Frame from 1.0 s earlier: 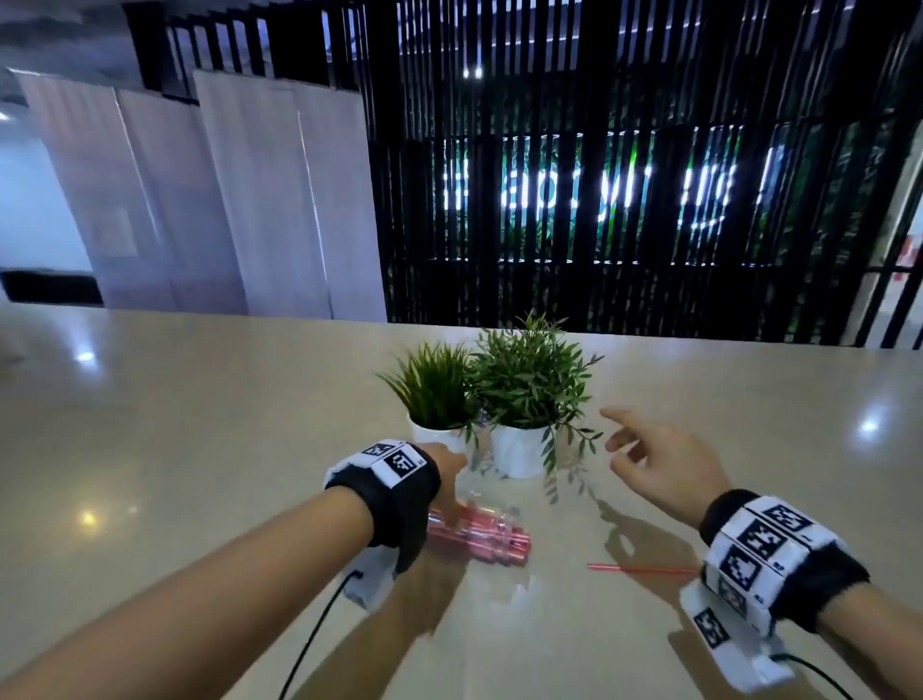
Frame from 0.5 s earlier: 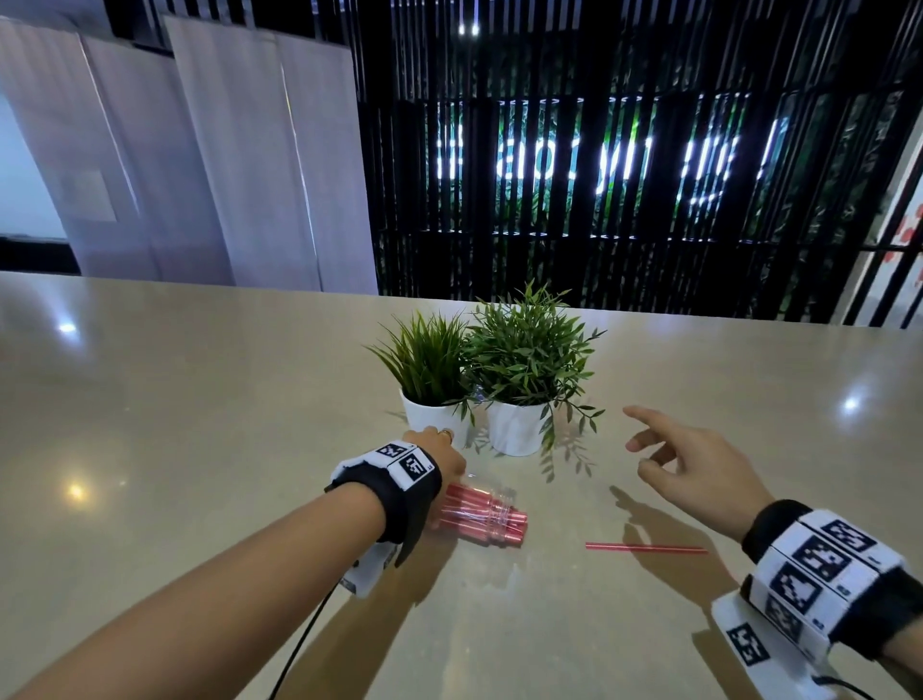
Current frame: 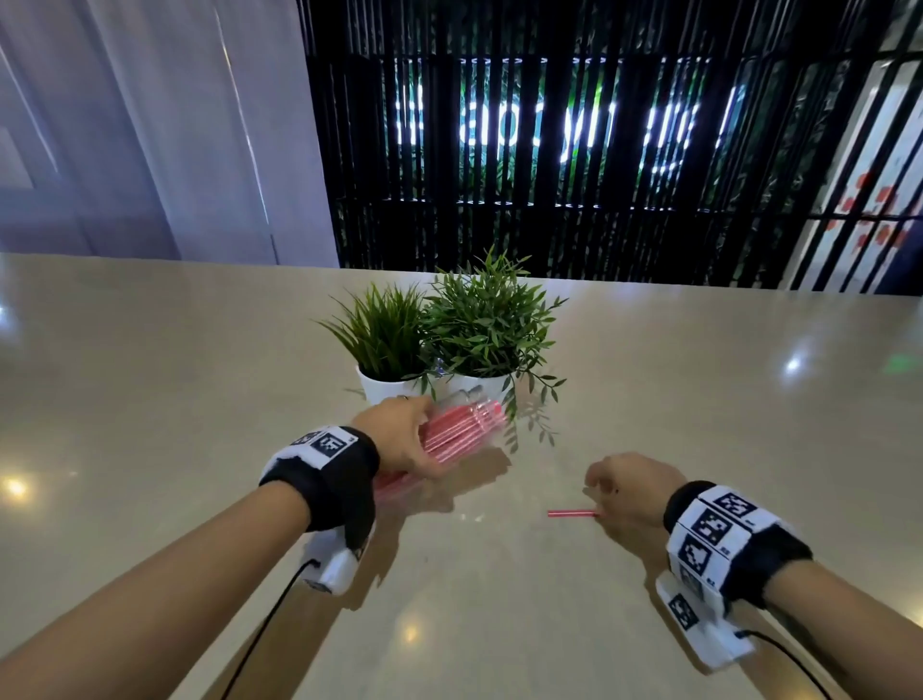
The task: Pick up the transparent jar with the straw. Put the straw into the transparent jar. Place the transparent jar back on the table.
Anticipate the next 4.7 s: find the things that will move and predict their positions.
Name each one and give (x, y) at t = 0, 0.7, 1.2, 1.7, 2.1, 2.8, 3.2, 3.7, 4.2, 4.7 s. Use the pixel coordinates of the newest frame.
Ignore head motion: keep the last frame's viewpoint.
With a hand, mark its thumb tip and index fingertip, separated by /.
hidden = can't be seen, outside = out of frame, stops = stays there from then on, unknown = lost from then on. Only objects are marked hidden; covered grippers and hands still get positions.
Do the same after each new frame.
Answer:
transparent jar of red straws: (433, 445) (468, 447) (490, 455) (494, 451) (494, 442) (521, 446) (572, 441) (603, 388) stops
single red straw: (594, 512) (593, 509) (608, 266) (519, 303) hidden hidden hidden hidden hidden hidden
left hand: (451, 478)/(439, 424) (515, 440)/(478, 397) (538, 442)/(497, 396) (544, 431)/(501, 385) (541, 415)/(495, 374) (572, 403)/(526, 372) (558, 416)/(553, 375) (562, 406)/(574, 339) (578, 412)/(581, 367) (572, 411)/(562, 345)
right hand: (593, 499)/(585, 488) (601, 507)/(589, 506) (604, 247)/(606, 244) (515, 285)/(524, 273) (542, 249)/(543, 256) (504, 473)/(527, 404) (572, 450)/(568, 410) (606, 408)/(619, 359) (606, 415)/(625, 373) (612, 420)/(640, 371)

